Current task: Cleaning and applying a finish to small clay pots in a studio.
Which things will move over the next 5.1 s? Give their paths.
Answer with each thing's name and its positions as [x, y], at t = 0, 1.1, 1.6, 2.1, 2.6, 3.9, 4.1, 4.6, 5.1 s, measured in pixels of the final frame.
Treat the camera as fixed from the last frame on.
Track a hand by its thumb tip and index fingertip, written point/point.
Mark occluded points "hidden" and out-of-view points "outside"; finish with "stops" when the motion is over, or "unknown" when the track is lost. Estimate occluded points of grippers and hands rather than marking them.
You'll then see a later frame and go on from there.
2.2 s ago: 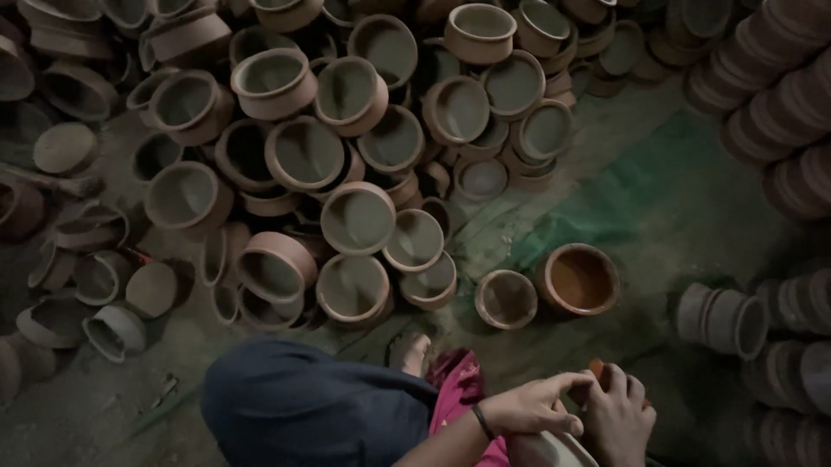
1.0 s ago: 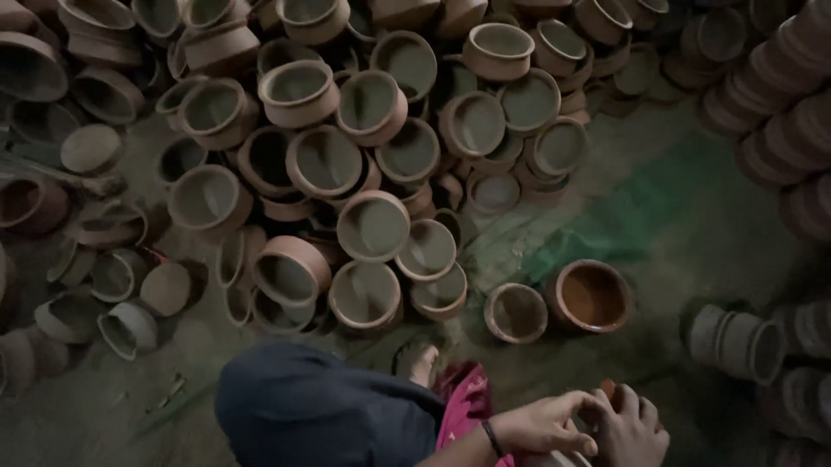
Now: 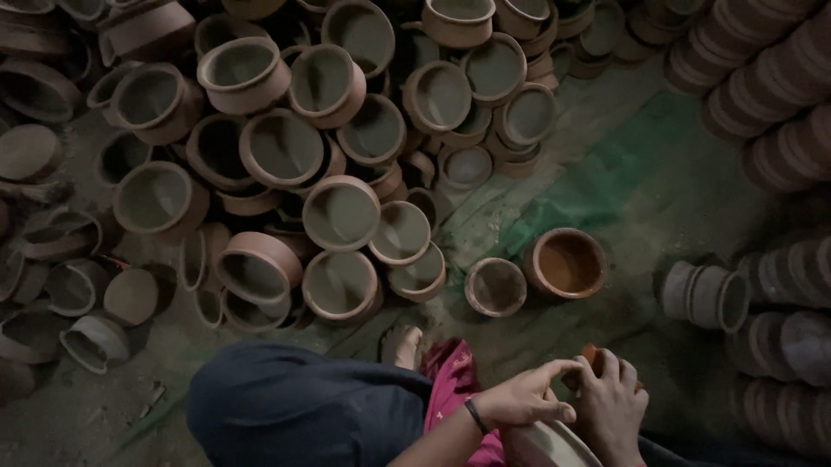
orange sponge: [591, 355] [705, 358] [615, 333] [613, 335] [603, 338] [570, 321] [556, 313] [545, 319] [537, 327]
small clay pot: [548, 445] [523, 346] [501, 336] [487, 306] [507, 336] [506, 325] stops
left hand: [575, 414]/[577, 365] [485, 314]/[501, 319] [461, 316]/[475, 326] [492, 318]/[490, 328] [465, 313]/[481, 318] [464, 305]/[486, 305] stops
right hand: [577, 390]/[581, 362] [739, 360]/[721, 334] [666, 339]/[631, 310] [661, 344]/[635, 319] [650, 347]/[629, 324] [608, 335]/[600, 303] [588, 328]/[584, 300] [559, 339]/[562, 310] [554, 347]/[555, 317]

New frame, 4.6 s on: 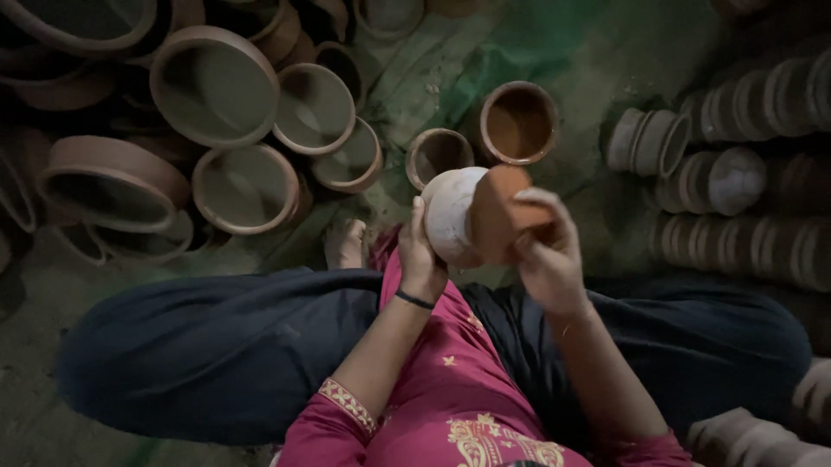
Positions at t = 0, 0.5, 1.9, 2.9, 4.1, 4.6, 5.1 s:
orange sponge: [506, 214] [497, 225] [519, 160] [503, 219] [528, 221] [550, 231] [547, 219]
small clay pot: [461, 217] [459, 217] [458, 200] [475, 206] [474, 223] [496, 228] [481, 206]
left hand: [412, 201]/[438, 193] [408, 201]/[433, 195] [393, 195]/[431, 182] [412, 214]/[461, 196] [406, 213]/[469, 187] [416, 219]/[490, 195] [452, 252]/[495, 218]
right hand: [525, 237]/[524, 200] [518, 246]/[517, 209] [510, 187]/[503, 162] [482, 260]/[477, 244] [531, 284]/[508, 262] [539, 274]/[523, 268] [526, 276]/[520, 269]

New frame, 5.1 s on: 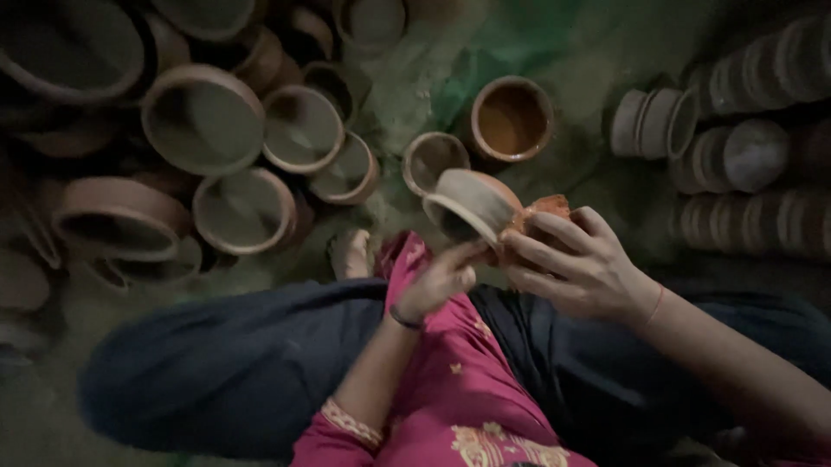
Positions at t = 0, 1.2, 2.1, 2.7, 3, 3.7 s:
orange sponge: [538, 221] [534, 234] [504, 175] [505, 163] [437, 141] [468, 154]
small clay pot: [473, 211] [467, 212] [499, 247] [442, 174] [441, 186] [442, 186]
left hand: [443, 259]/[491, 221] [442, 272]/[491, 228] [483, 252]/[494, 217] [417, 198]/[422, 190] [389, 212]/[421, 207] [389, 207]/[427, 200]
right hand: [520, 279]/[513, 272] [526, 283]/[515, 278] [508, 168]/[496, 166] [507, 145]/[502, 136] [424, 163]/[425, 151] [471, 195]/[456, 188]

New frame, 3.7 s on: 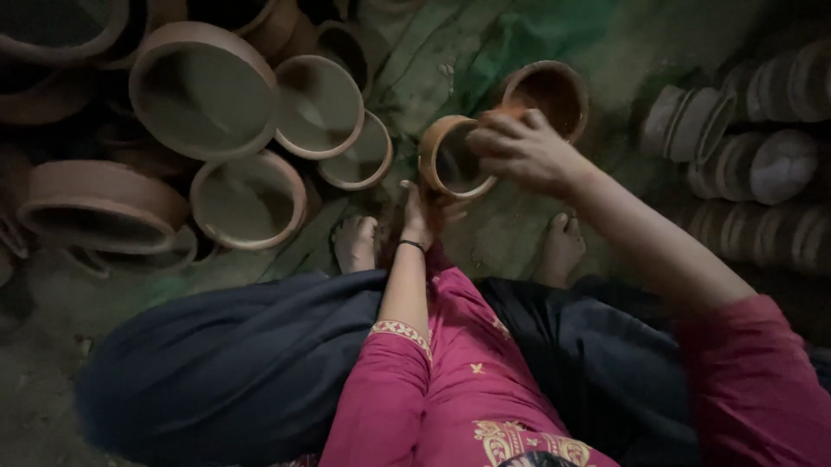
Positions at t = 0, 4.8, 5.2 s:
orange sponge: [503, 127] outside [631, 84]
small clay pot: [457, 157] outside outside
small clay pot: [708, 126] [625, 214] [516, 253]
left hand: [399, 178]/[438, 171] [601, 223]/[593, 221] [463, 233]/[470, 240]
right hand: [502, 173]/[486, 165] outside [631, 99]/[632, 90]

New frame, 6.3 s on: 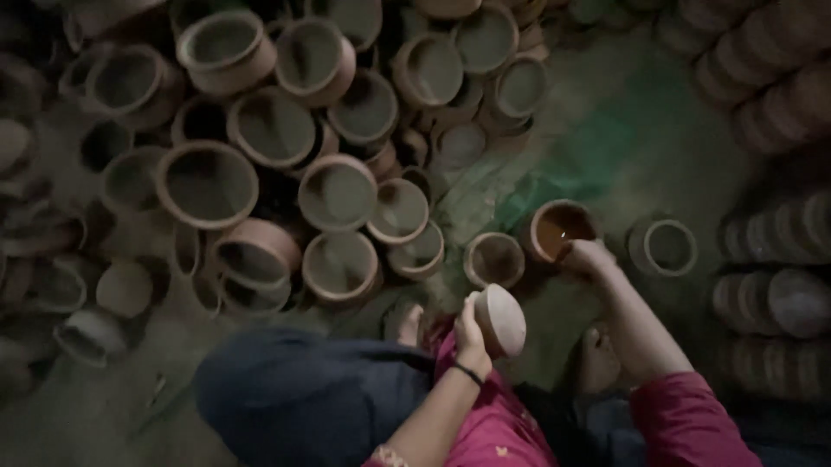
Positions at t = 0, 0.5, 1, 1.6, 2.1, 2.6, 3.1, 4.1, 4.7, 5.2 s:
orange sponge: [571, 256] [594, 282] [527, 323] [521, 273] [505, 270] [504, 283] [526, 318] [540, 313] [569, 321] [567, 322]
small clay pot: [500, 320] [499, 312] [499, 306] [500, 307] [493, 313] [502, 281] [506, 293] [506, 314] [517, 310] [517, 303]
left hand: [466, 301]/[482, 299] [453, 295]/[475, 294] [457, 289]/[477, 286] [445, 285]/[484, 286] [442, 282]/[492, 281] [432, 281]/[485, 277] [442, 287]/[490, 283] [455, 295]/[502, 291] [479, 316]/[533, 314] [451, 293]/[515, 287]
right hand: [561, 269]/[563, 258] [588, 276]/[578, 268] [527, 347]/[517, 324] [527, 307]/[513, 278] [512, 298]/[500, 274] [491, 320]/[481, 294] [514, 332]/[510, 321] [540, 341]/[527, 331] [570, 362]/[551, 351] [568, 364]/[548, 352]

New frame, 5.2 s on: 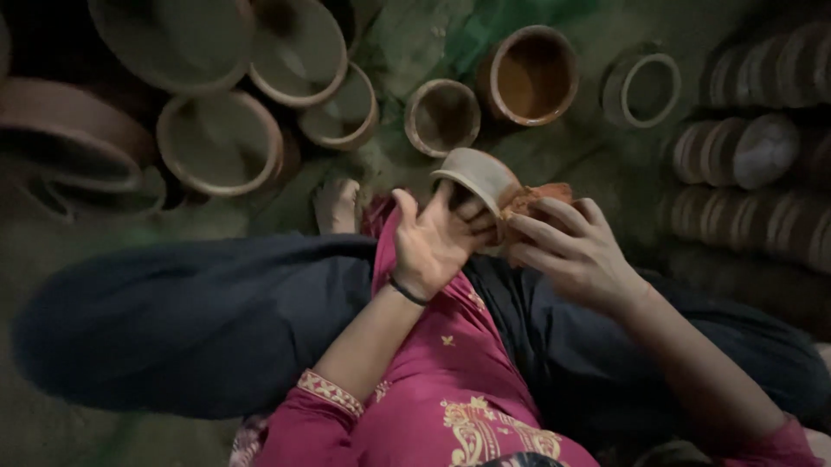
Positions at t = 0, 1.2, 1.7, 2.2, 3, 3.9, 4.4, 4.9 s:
orange sponge: [539, 210] [538, 213] [582, 205] [455, 99] [434, 116] [702, 191] [702, 271] [702, 314]
small clay pot: [478, 192] [488, 203] [447, 128] [435, 144] [432, 143] [464, 131] [433, 66] [424, 22]
left hand: [393, 189]/[475, 168] [475, 227]/[490, 205] [428, 125]/[433, 116] [425, 188]/[401, 148] [411, 183]/[395, 149] [465, 146]/[460, 135] [448, 45]/[409, 32] [556, 56]/[550, 10]
right hand: [537, 257]/[515, 249] [551, 236]/[543, 215] [632, 192]/[609, 170] [444, 121]/[451, 100] [457, 161]/[432, 157] [725, 201]/[729, 181] unknown

